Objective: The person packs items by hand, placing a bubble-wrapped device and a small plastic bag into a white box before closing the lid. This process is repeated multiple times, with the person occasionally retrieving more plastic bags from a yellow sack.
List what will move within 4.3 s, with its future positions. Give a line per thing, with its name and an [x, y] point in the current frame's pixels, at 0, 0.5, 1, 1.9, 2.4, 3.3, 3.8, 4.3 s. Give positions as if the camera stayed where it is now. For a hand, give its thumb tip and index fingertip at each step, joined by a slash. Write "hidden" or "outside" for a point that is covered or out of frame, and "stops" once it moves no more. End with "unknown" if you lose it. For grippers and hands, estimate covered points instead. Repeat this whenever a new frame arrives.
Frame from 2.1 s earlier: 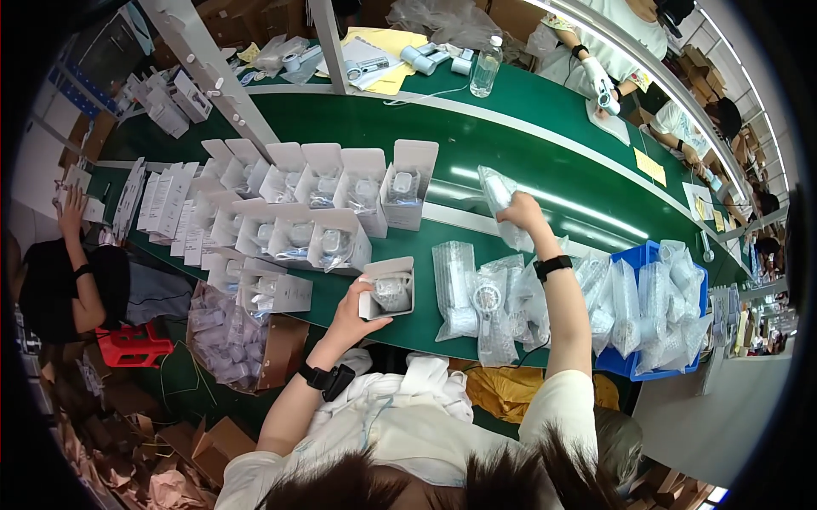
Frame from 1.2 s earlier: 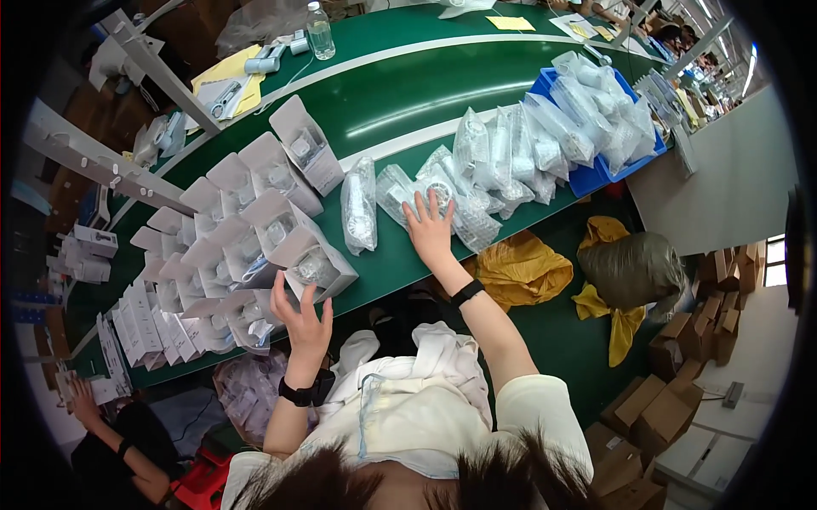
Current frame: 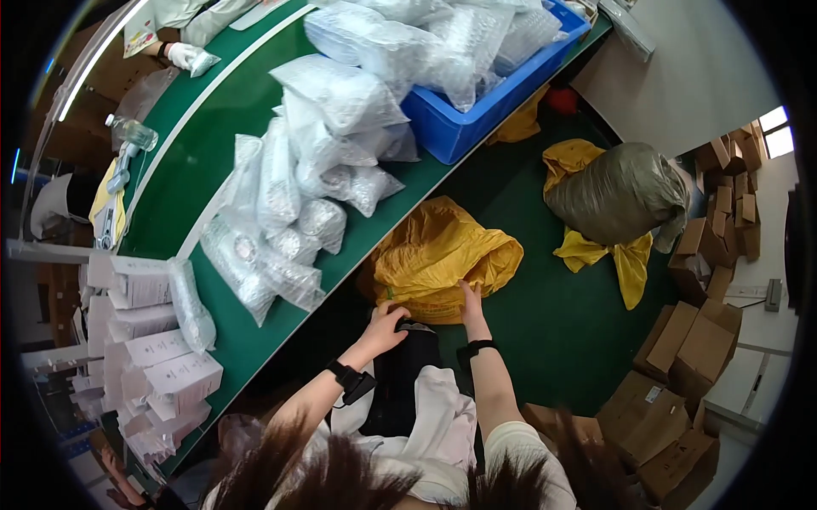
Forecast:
yellow sack: [440, 259] [450, 250] [446, 254] [447, 253] [405, 285] [405, 285] [435, 260] [437, 262]
bunch of small plastic bags: hidden hidden hidden [442, 246] [493, 256] [221, 282] [232, 314] [232, 314]
left hand: [405, 333]/[408, 316] [412, 245]/[398, 221] [409, 253]/[403, 227] [410, 260]/[402, 229] [381, 330]/[379, 297] [220, 314]/[192, 311] [308, 367]/[306, 357] [341, 351]/[347, 339]
right hand: [462, 283]/[471, 281] [445, 257]/[446, 244] [428, 254]/[433, 244] [445, 237]/[451, 231] [514, 253]/[506, 243] [224, 307]/[220, 264] [462, 256]/[455, 251] [438, 278]/[431, 273]

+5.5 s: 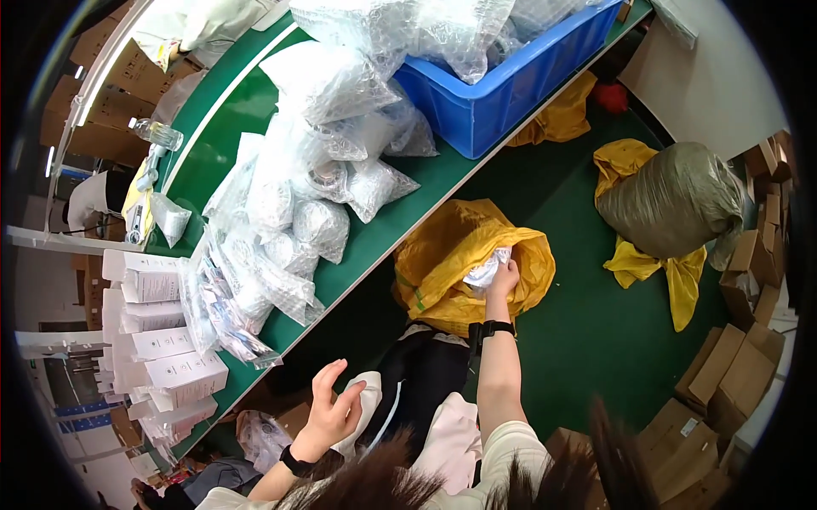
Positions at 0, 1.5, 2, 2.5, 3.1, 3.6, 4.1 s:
bunch of small plastic bags: [486, 270] [495, 314] [212, 300] [225, 315] [197, 320] [195, 333] [195, 333]
bubble-wrapped device: [168, 218] [168, 218] [168, 218] [168, 218] [170, 273] [119, 261] [87, 292]
left hand: [354, 394]/[364, 383] [337, 385]/[333, 367] [162, 441]/[149, 420] [106, 245]/[108, 238] [174, 284]/[174, 278] [97, 257]/[103, 255] [98, 396]/[84, 370]
right hand: [505, 258]/[499, 258] [526, 316]/[525, 308] [243, 283]/[240, 276] [250, 311]/[258, 300] [229, 342]/[230, 314] [171, 274]/[171, 256] [64, 310]/[79, 298]

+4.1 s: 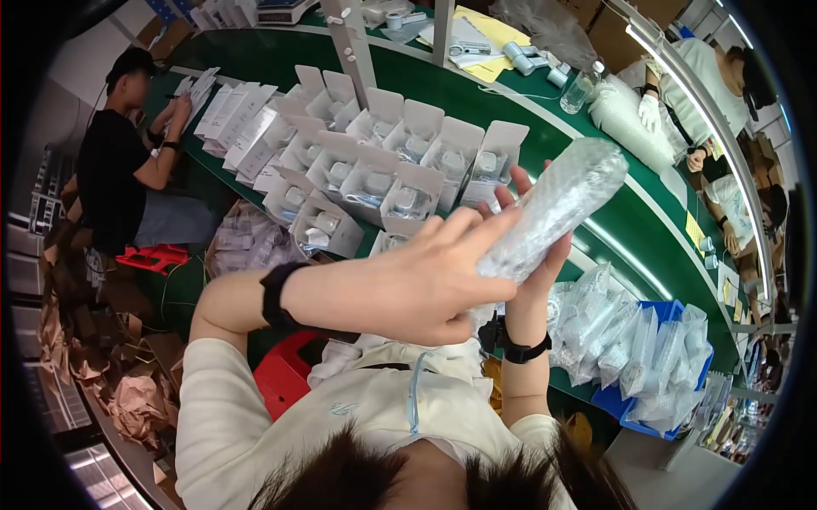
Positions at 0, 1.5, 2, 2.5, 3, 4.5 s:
bubble-wrapped device: [551, 210] [548, 269] stops
small plastic bag with cable: hidden [450, 340] [452, 331] [482, 327] hidden hidden
left hand: [461, 301]/[503, 286] [442, 326]/[421, 292] [444, 313]/[419, 289] [449, 319]/[435, 298] [382, 352]/[374, 343] [401, 383]/[389, 373]
right hand: [571, 232]/[534, 173] [534, 280]/[540, 268] [457, 343]/[454, 344] [501, 328]/[499, 330] [452, 378]/[450, 367] [409, 313]/[411, 305]

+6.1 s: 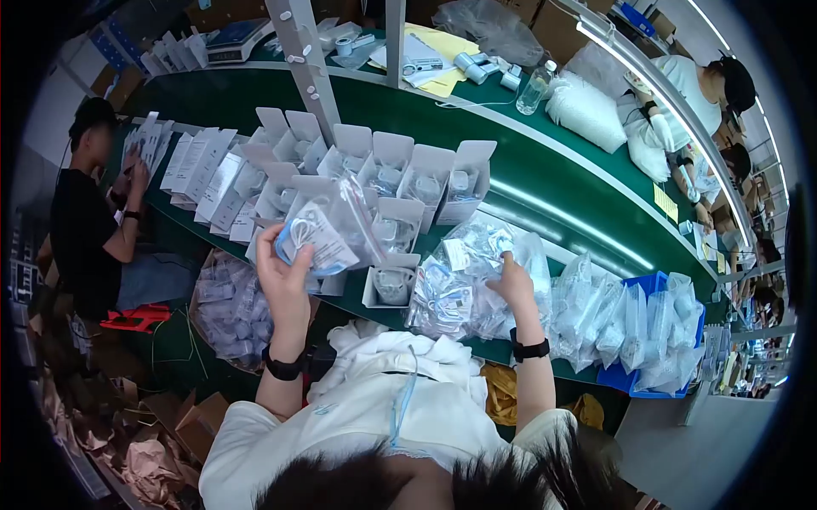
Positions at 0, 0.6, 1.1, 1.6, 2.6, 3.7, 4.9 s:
white box: [391, 283] [391, 283] [394, 280] [394, 277] [373, 285] [541, 147] [380, 92]
small plastic bag with cable: [328, 232] [434, 270] [387, 293] [384, 294] [375, 302] [533, 163] [481, 133]
white box: [425, 182] [425, 182] [425, 182] [425, 182] [425, 182] [425, 182] [399, 104]
white box: [466, 182] [466, 182] [466, 182] [466, 182] [466, 182] [466, 182] [554, 148]
left hand: [313, 249]/[295, 232] [397, 291]/[392, 261] [375, 282]/[378, 276] [379, 284]/[380, 273] [317, 294]/[296, 276] [358, 176]/[362, 129] [383, 81]/[380, 61]
right hand: [490, 283]/[503, 259] [447, 283]/[460, 258] [400, 308]/[388, 303] [391, 317]/[390, 303] [397, 317]/[409, 271] [521, 178]/[550, 165] [527, 180]/[566, 163]

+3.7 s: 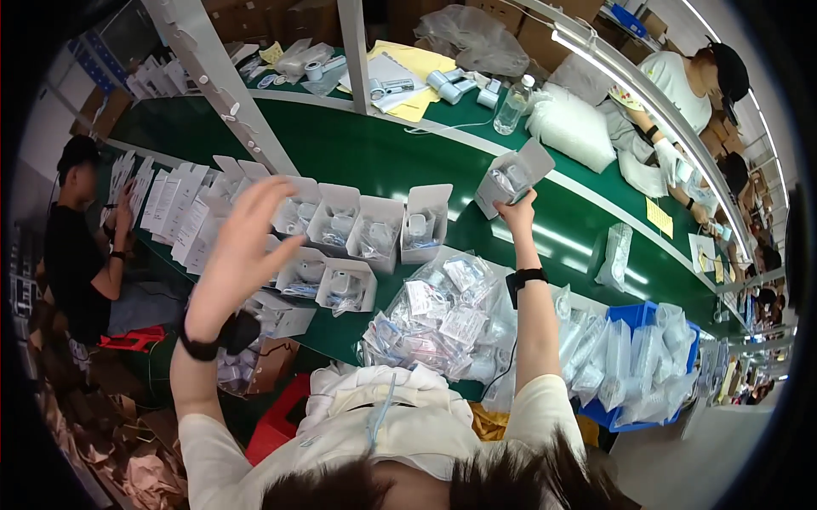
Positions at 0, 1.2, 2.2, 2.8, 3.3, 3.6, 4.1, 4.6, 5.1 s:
white box: [511, 178] [310, 150] stops
small plastic bag with cable: [507, 191] [450, 161] [450, 161] hidden hidden hidden hidden hidden hidden
white box: [375, 235] [364, 134] [214, 148] stops
white box: [424, 226] [523, 181] [354, 181] stops
bubble-wrapped device: [614, 255] [614, 255] [556, 222] [433, 322] [441, 340] [470, 371] [448, 378] [483, 318] [407, 323]
white box: hidden hidden hidden [165, 272] [195, 226] [150, 212] [423, 341] [422, 314] [401, 310]
left hand: [294, 242]/[293, 194] [344, 112]/[341, 90] [343, 271]/[354, 260] [292, 297]/[289, 258] [200, 236]/[181, 213] [168, 242]/[128, 216] [393, 378]/[394, 313] [411, 361]/[412, 308] [403, 347]/[371, 322]
right hand: [496, 206]/[527, 190] [500, 210]/[544, 188] [558, 224]/[565, 195] [447, 331]/[441, 285] [457, 347]/[464, 303] [491, 374]/[493, 339] [466, 361]/[467, 320] [516, 307]/[541, 296] [411, 322]/[429, 306]

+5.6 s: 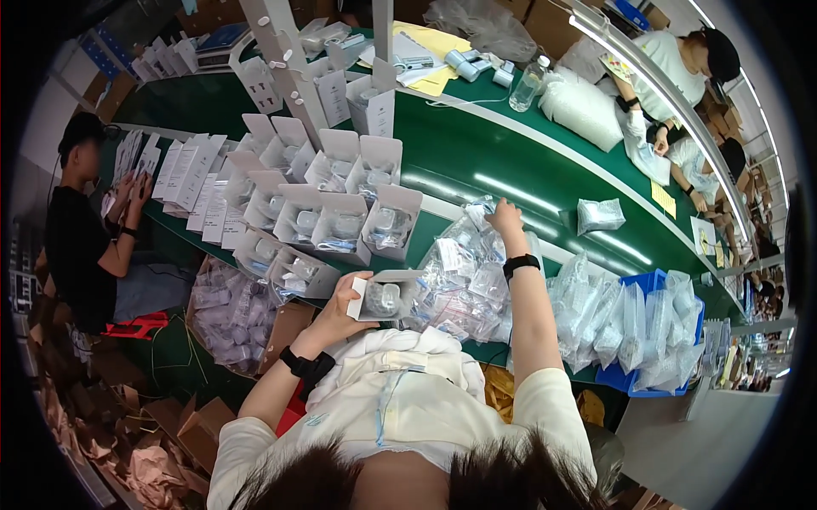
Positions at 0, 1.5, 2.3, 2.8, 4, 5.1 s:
bubble-wrapped device: [386, 298] hidden [445, 265] [471, 169] hidden [434, 168]
white box: [387, 297] [382, 282] [448, 264] [470, 167] hidden [434, 164]
small plastic bag with cable: [481, 212] [378, 297] [403, 287] [446, 185] hidden hidden
bubble-wrapped device: [600, 215] [600, 215] [600, 215] [523, 183] [397, 217] [450, 324]
white box: hidden hidden hidden hidden [132, 183] [437, 255]
left hand: [379, 324]/[360, 296] [364, 288]/[363, 280] [405, 254]/[412, 240] [450, 164]/[452, 159] [297, 259]/[299, 194] [378, 333]/[374, 274]
right hand: [489, 219]/[501, 207] [376, 325]/[372, 317] [527, 255]/[530, 231] [530, 187]/[522, 165] [441, 217]/[410, 164] [462, 297]/[490, 248]

